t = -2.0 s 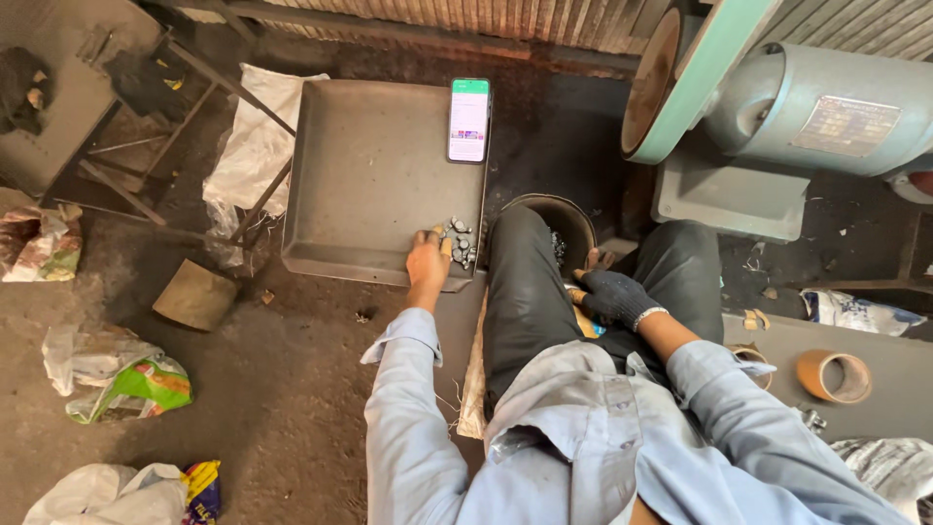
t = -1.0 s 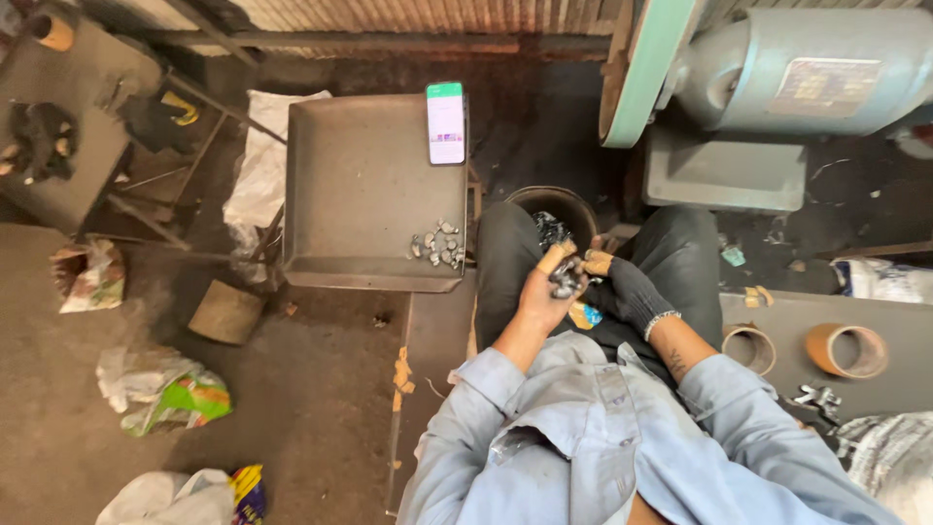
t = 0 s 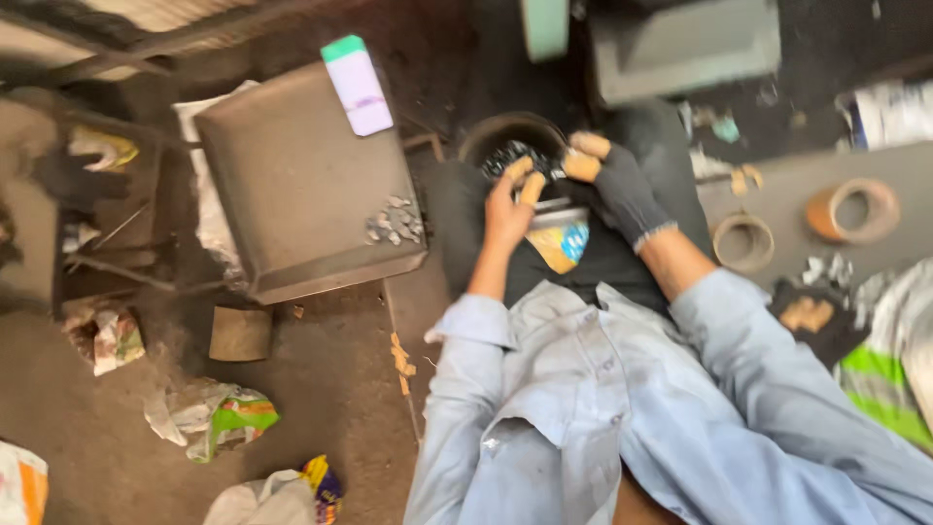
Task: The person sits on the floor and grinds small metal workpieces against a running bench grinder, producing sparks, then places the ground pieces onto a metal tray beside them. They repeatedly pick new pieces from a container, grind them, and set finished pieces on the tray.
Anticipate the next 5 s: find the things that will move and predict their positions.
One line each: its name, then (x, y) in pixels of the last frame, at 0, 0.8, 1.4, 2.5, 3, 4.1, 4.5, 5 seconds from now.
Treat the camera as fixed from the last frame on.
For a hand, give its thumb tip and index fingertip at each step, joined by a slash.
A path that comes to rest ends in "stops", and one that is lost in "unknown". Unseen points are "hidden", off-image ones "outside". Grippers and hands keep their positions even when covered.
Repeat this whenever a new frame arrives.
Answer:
handful of small metal workpieces: (536, 226) (538, 152) (511, 159) (530, 124) (522, 133) (541, 160) (549, 171) (532, 171)
small shiny metal workpiece: (558, 172) (545, 95) (550, 129) (540, 80) (554, 86) (554, 129) (562, 96) (544, 98)
left hand: (539, 180)/(529, 162) (541, 98)/(554, 97) (546, 152)/(536, 139) (554, 113)/(547, 112) (545, 116)/(541, 107) (548, 140)/(536, 126) (559, 115)/(570, 130) (538, 125)/(546, 121)
right hand: (569, 166)/(567, 156) (529, 102)/(532, 106) (560, 124)/(561, 120) (539, 84)/(537, 93) (541, 87)/(545, 85) (560, 133)/(550, 129) (557, 124)/(542, 104) (528, 126)/(527, 120)

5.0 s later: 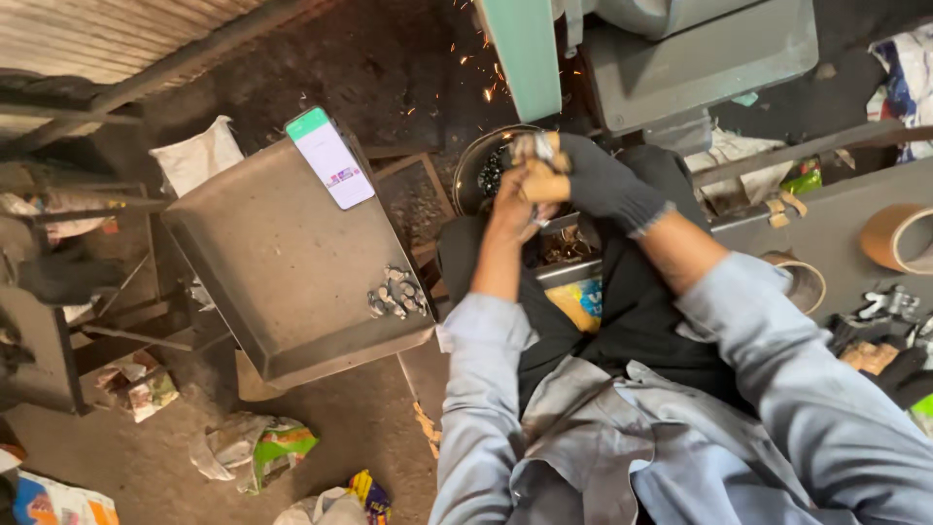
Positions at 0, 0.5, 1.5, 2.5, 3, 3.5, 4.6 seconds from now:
handful of small metal workpieces: (536, 213) hidden hidden (542, 143) hidden hidden (544, 185)
small shiny metal workpiece: (541, 146) (545, 203) (567, 192) (553, 109) (550, 126) (519, 123) (546, 127)
left hand: (537, 162)/(545, 155) (403, 155)/(367, 133) (577, 198)/(557, 174) (575, 131)/(562, 118) (559, 136)/(550, 127) (509, 117)/(499, 97) (546, 142)/(554, 153)
right hand: (527, 183)/(525, 170) (539, 226)/(541, 199) (572, 162)/(555, 168) (556, 125)/(550, 125) (533, 135)/(550, 115) (517, 147)/(507, 137) (532, 163)/(528, 152)

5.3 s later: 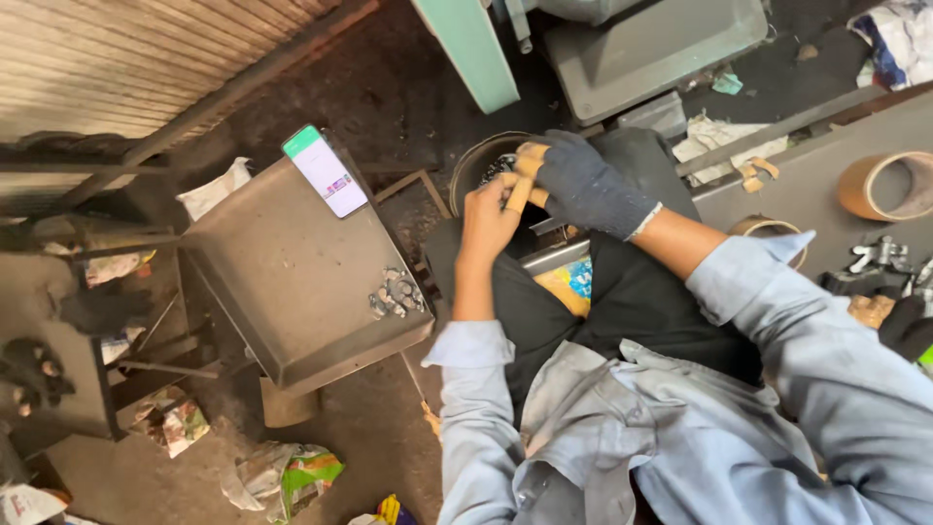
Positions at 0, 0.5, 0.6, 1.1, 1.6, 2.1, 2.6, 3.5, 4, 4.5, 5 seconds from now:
handful of small metal workpieces: hidden hidden hidden hidden (504, 159) hidden hidden hidden hidden (499, 185) hidden
small shiny metal workpiece: (494, 126) (481, 129) (479, 129) (507, 114) (518, 125) (488, 125) (510, 163) (514, 150) (520, 150) (508, 145) hidden
left hand: (524, 178)/(520, 165) (470, 120)/(471, 107) (462, 131)/(467, 120) (529, 138)/(523, 132) (525, 136)/(514, 128) (466, 113)/(467, 106) (493, 169)/(486, 155) (516, 164)/(529, 164) (525, 158)/(508, 135) (514, 172)/(502, 158) (532, 136)/(535, 138)
right hand: (520, 189)/(526, 162) (479, 152)/(469, 145) (478, 183)/(469, 146) (507, 134)/(507, 143) (502, 132)/(516, 116) (483, 156)/(472, 144) (513, 178)/(517, 169) (511, 186)/(502, 151) (526, 131)/(510, 145) (502, 169)/(493, 160) (504, 127)/(509, 141)

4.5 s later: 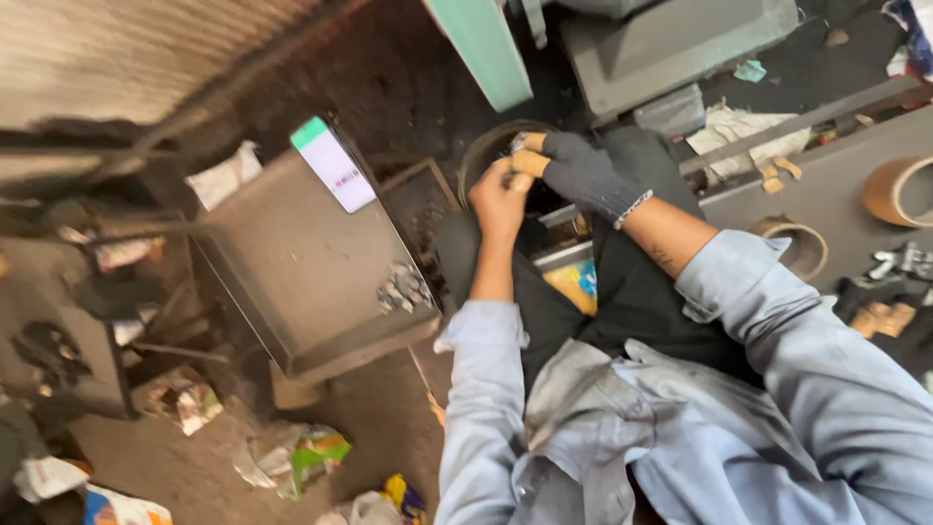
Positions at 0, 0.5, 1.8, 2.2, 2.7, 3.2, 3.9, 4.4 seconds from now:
small shiny metal workpiece: (519, 141) hidden (499, 151) hidden hidden hidden hidden hidden
handful of small metal workpieces: (404, 289) (404, 289) (404, 289) (404, 289) (404, 289) (404, 289) (405, 286) (487, 257)
left hand: (525, 167)/(513, 152) (544, 129)/(547, 131) (498, 176)/(471, 160) (554, 282)/(539, 255) (597, 296)/(585, 272) (408, 262)/(362, 261) (412, 262)/(394, 250) (525, 240)/(481, 214)
right hand: (512, 166)/(504, 156) (516, 122)/(521, 135) (502, 190)/(475, 160) (707, 77)/(701, 82) (694, 59)/(688, 66) (710, 58)/(710, 65) (548, 231)/(551, 205) (555, 196)/(537, 213)

